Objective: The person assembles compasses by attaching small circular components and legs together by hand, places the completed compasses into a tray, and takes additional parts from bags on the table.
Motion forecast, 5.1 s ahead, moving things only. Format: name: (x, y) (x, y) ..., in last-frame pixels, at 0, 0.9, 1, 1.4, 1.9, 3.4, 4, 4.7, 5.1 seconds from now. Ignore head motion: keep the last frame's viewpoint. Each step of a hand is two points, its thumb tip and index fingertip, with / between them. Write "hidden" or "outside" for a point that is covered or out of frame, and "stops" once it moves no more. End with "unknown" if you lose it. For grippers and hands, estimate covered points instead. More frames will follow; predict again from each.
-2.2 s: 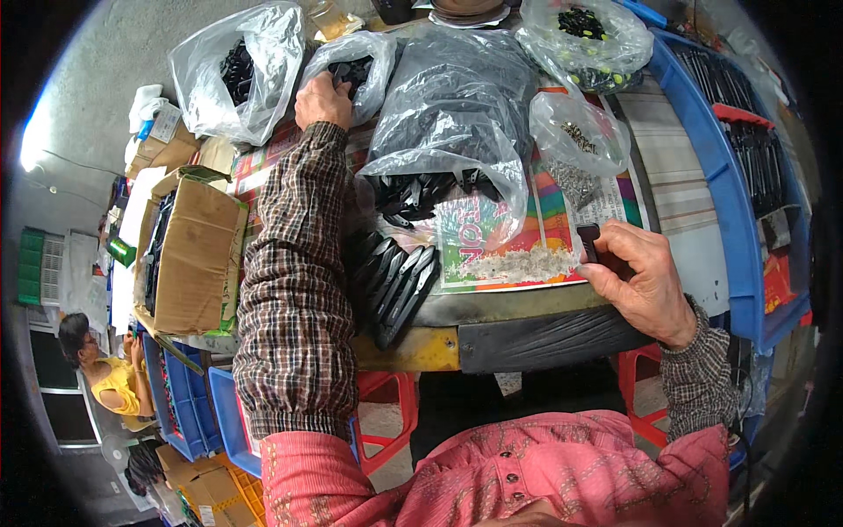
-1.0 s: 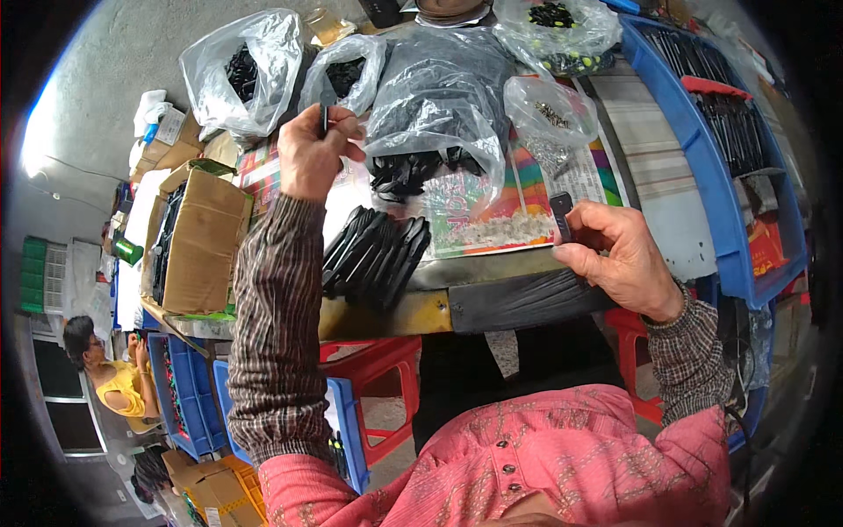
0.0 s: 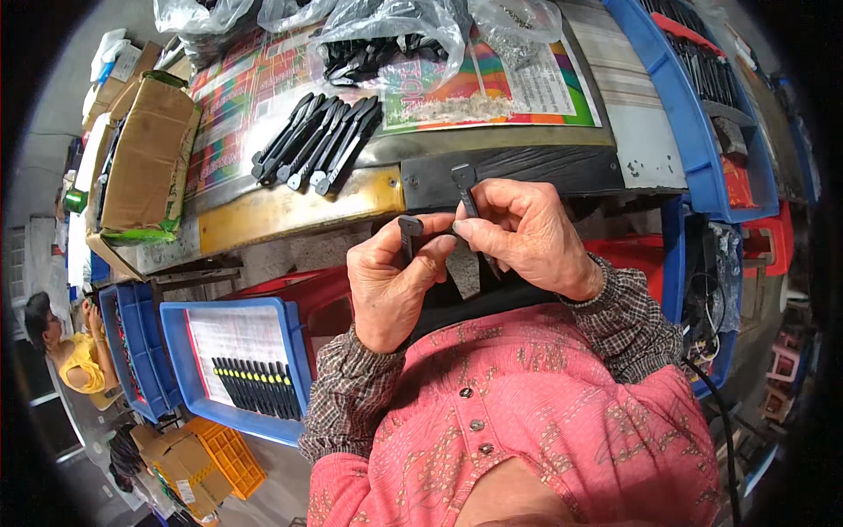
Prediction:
black compass leg with needle tip: (473, 213) (448, 275) (444, 278) (434, 289) (431, 293) (426, 296) (437, 301) (430, 298) (431, 297)
black compass leg with flat head: (408, 245) (361, 278) (359, 275) (357, 272) (364, 269) (372, 275) (380, 276) (367, 279) (381, 292)
left hand: (446, 242)/(445, 224) (392, 276)/(393, 264) (389, 276)/(391, 265) (385, 271)/(385, 265) (388, 268)/(390, 263) (396, 269)/(397, 268) (403, 273)/(405, 268) (389, 271)/(391, 260) (381, 290)/(387, 289)
right hand: (463, 230)/(463, 224) (441, 286)/(447, 275) (438, 293)/(438, 276) (431, 303)/(427, 287) (427, 305)/(424, 290) (417, 300)/(419, 294) (415, 287)/(422, 291) (417, 298)/(419, 292) (419, 296)/(419, 283)

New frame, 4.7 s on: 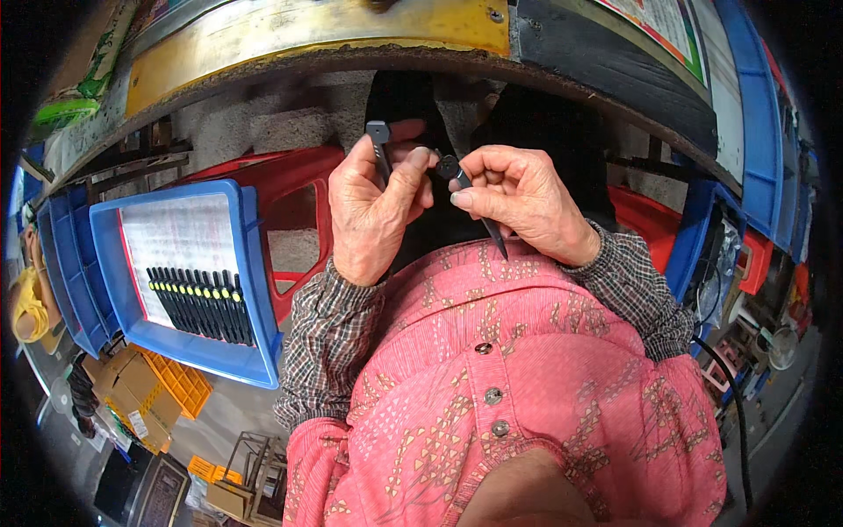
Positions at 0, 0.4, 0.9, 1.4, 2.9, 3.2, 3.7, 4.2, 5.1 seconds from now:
black compass leg with needle tip: (477, 204) (475, 202) (469, 205) (470, 207) (472, 202) (472, 197) (486, 198) (503, 190) (531, 145)
black compass leg with flat head: (383, 159) (402, 182) (436, 209) (446, 207) (455, 205) (459, 200) (477, 198) (497, 188) (532, 141)
small black round hinge piece: (448, 167) (451, 160) (449, 158) (449, 159) (464, 174) (468, 170) hidden hidden hidden
left hand: (423, 153)/(423, 138) (404, 179)/(409, 179) (440, 197)/(440, 189) (448, 188)/(449, 186) (464, 195)/(460, 196) (470, 192)/(465, 186) (480, 192)/(479, 185) (507, 185)/(506, 177) (542, 147)/(537, 142)
right hand: (461, 200)/(458, 191) (460, 198)/(456, 179) (460, 201)/(448, 173) (458, 197)/(447, 169) (465, 178)/(468, 177) (472, 175)/(477, 176) (492, 175)/(500, 182) (522, 159)/(530, 159) (686, 5)/(673, 5)

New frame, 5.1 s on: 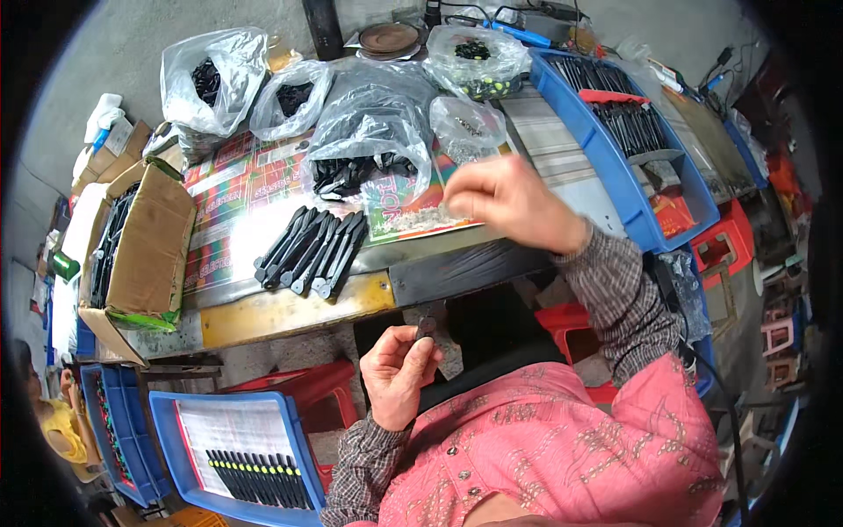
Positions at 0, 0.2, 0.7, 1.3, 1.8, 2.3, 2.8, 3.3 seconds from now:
black compass leg with needle tip: (421, 343) (416, 339) (409, 333) (409, 333) (403, 337) (380, 347) stops
black compass leg with flat head: (421, 340) (416, 337) (409, 330) (409, 331) (402, 334) (379, 344) stops
left hand: (426, 341)/(426, 339) (419, 339)/(420, 337) (413, 334)/(412, 332) (412, 333)/(414, 336) (405, 338)/(404, 340) (382, 348)/(383, 347) (371, 352)/(373, 351) (376, 354)/(378, 351)
right hand: (454, 215)/(456, 213) (478, 93)/(476, 93) (473, 56)/(474, 53) (477, 125)/(475, 119) (430, 105)/(428, 104) (299, 95)/(301, 94) (270, 107)/(272, 106) (303, 139)/(306, 136)

